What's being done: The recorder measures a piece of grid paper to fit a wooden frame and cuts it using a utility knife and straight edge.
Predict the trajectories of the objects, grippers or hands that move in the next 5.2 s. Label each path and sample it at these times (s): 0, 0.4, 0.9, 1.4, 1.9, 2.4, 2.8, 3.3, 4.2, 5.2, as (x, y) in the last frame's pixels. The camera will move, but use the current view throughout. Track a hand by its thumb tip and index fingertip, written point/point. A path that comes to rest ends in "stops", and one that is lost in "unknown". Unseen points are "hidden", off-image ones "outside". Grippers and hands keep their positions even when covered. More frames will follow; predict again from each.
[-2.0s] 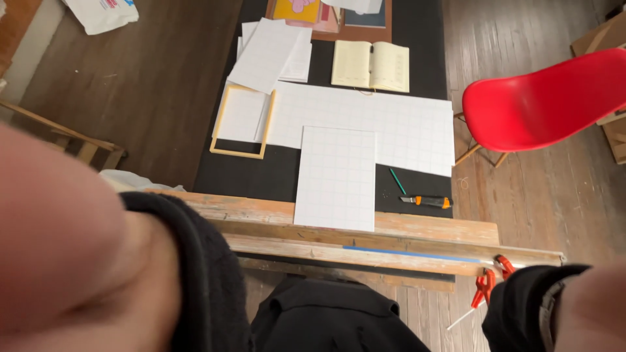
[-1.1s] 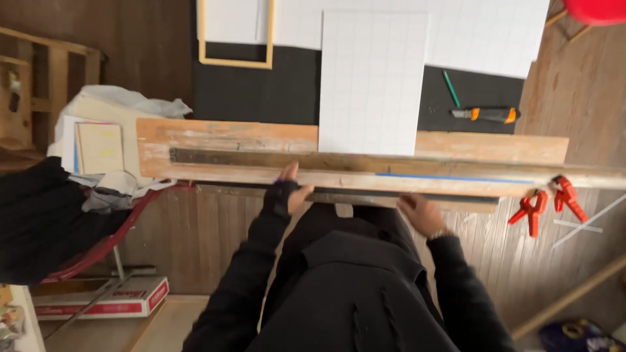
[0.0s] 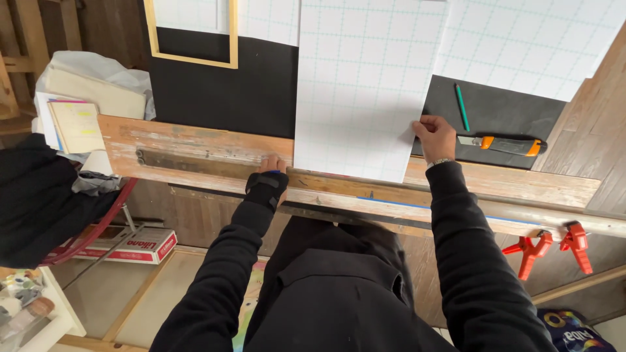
white grid paper board: (364, 90) (364, 92) (367, 88) (366, 86) (359, 89) (359, 89) (352, 89) (350, 84) (348, 81) (352, 89)
light wooden frame: (193, 18) (193, 18) (193, 18) (229, 44) (340, 127) (352, 136) (351, 124) (349, 118) (348, 118) (350, 133)
left hand: (281, 179)/(282, 166) (291, 176)/(283, 158) (261, 69)/(248, 50) (253, 111)/(245, 110) (296, 171)/(295, 170) (297, 150)/(290, 139) (291, 131)/(288, 127) (286, 126)/(288, 117) (283, 125)/(285, 114) (276, 138)/(280, 121)
right hand: (415, 123)/(421, 121) (417, 122)/(422, 118) (421, 125)/(423, 121) (423, 127)/(422, 122) (409, 151)/(410, 141) (410, 167)/(415, 160) (407, 156)/(413, 153) (405, 148)/(414, 138) (408, 144)/(414, 132) (418, 158)/(423, 142)

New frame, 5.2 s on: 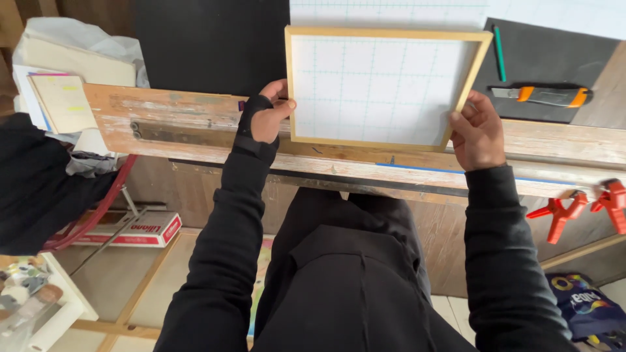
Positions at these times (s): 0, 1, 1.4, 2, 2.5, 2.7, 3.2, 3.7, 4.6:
white grid paper board: (386, 34) (379, 232) (376, 265) (392, 272) (391, 261) (385, 249) (376, 215) (359, 164) (344, 144)
light wooden frame: (381, 90) (365, 242) (374, 275) (393, 283) (387, 273) (381, 268) (377, 247) (364, 205) (356, 192)
left hand: (294, 102)/(296, 82) (234, 251)/(242, 197) (238, 295)/(243, 235) (262, 291)/(262, 236) (269, 259)/(261, 214) (271, 248)/(254, 203) (276, 199)/(275, 157) (278, 159)/(258, 120) (273, 145)/(249, 90)
right hand: (455, 115)/(460, 96) (488, 232)/(522, 206) (482, 250)/(539, 216) (505, 259)/(559, 236) (479, 260)/(520, 231) (470, 249)/(506, 217) (485, 235)/(486, 185) (467, 142)/(445, 123) (449, 117)/(435, 109)

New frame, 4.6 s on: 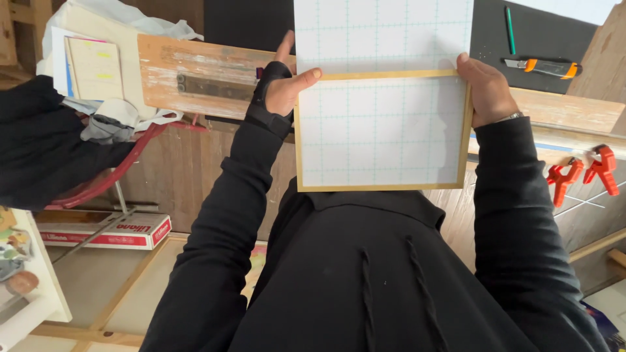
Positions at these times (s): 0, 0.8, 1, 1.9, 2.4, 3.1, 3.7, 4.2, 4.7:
white grid paper board: (381, 70) (395, 55) (399, 38) outside (408, 27) (401, 63) (404, 76) (396, 60) (396, 31)
light wooden frame: (381, 131) (397, 122) (406, 107) (424, 40) (426, 85) (403, 131) (392, 142) (392, 128) (405, 98)
green pencil: (510, 30) (510, 30) (510, 30) (516, 0) (514, 9) (528, 63) (537, 81) (583, 105) (448, 95)
left hand: (318, 72)/(299, 29) (328, 61)/(344, 50) (330, 53)/(344, 45) (346, 20)/outside (354, 43)/(347, 28) (338, 73)/(338, 42) (328, 81)/(331, 42) (316, 67)/(324, 33) (317, 46)/(325, 17)
right hand: (466, 56)/(449, 63) (493, 29)/(469, 40) (532, 7)/(490, 32) (518, 6)/outside outside/(490, 7) (515, 57)/(502, 65) (522, 78)/(506, 84) (605, 97)/(590, 75) (433, 112)/(442, 88)

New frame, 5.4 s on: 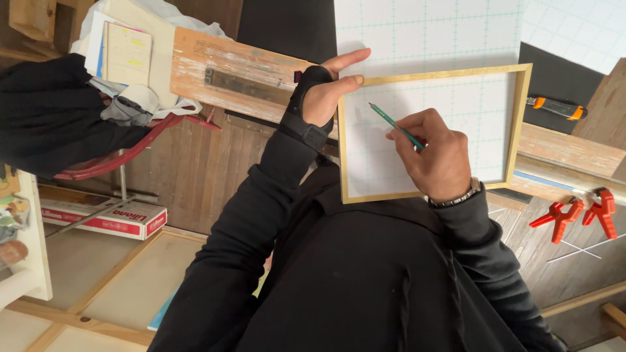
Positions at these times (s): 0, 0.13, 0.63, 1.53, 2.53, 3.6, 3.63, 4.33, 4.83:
white grid paper board: (428, 72) (428, 73) (429, 73) (434, 75) (435, 75) (442, 80) (441, 80) (431, 75) (429, 77)
green pencil: (395, 125) (394, 125) (391, 121) (376, 112) (391, 115) (372, 115) (372, 115) (384, 118) (365, 105)
left hand: (359, 80)/(371, 52) (358, 79)/(371, 52) (357, 80)/(370, 54) (361, 81)/(373, 55) (363, 81)/(376, 56) (372, 85)/(384, 56) (372, 85)/(385, 56) (358, 79)/(371, 58) (358, 79)/(372, 59)
right hand: (396, 132)/(405, 126) (393, 132)/(403, 126) (394, 130)/(400, 123) (384, 127)/(388, 121) (390, 125)/(398, 116) (384, 129)/(384, 127) (384, 129)/(384, 127) (391, 128)/(397, 121) (374, 115)/(377, 114)

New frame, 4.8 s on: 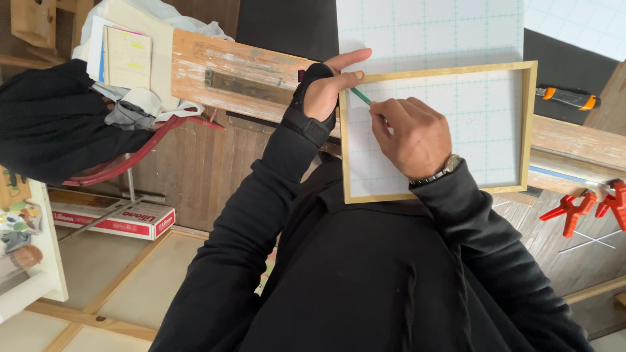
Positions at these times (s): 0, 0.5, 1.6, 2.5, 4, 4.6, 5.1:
white grid paper board: (432, 70) (433, 71) (428, 85) (433, 109) (430, 104) (436, 106) (441, 109)
light wooden frame: (437, 133) (438, 134) (432, 145) (446, 169) (431, 164) (435, 165) (440, 169)
green pencil: (366, 101) (362, 96) (587, 120) (537, 152) (522, 152) (506, 147) (434, 139)
left hand: (359, 74)/(373, 53) (362, 76)/(375, 52) (355, 80)/(367, 60) (369, 99)/(372, 58) (366, 94)/(377, 76) (370, 95)/(379, 78) (375, 95)/(381, 82)
right hand: (375, 112)/(379, 111) (374, 109)/(379, 112) (594, 124)/(585, 112) (530, 137)/(524, 127) (528, 164)/(521, 157) (501, 153)/(498, 149) (425, 149)/(427, 133)

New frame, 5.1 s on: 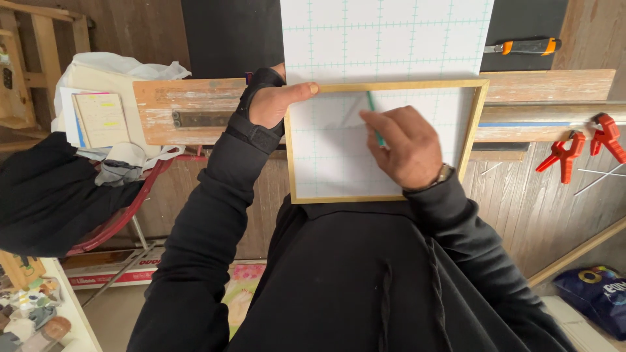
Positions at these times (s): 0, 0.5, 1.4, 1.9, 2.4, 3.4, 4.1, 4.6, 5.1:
white grid paper board: (383, 83) (377, 68) outside outside outside outside (365, 1) (359, 4) (356, 3)
light wooden frame: (383, 144) (379, 130) (450, 22) outside outside stops
green pencil: (375, 115) (514, 84) (540, 38) hidden hidden (497, 5) stops
left hand: (313, 86)/(319, 71) (306, 77)/(316, 55) (243, 26)/(256, 24) (246, 14)/(249, 12) (270, 5)/(275, 10) (282, 9)/(293, 9) (284, 53)/(288, 43) (278, 59)/(283, 49) (276, 58)/(281, 48)
right hand: (372, 127)/(367, 111) (472, 101)/(492, 83) (531, 29)/(531, 21) unknown

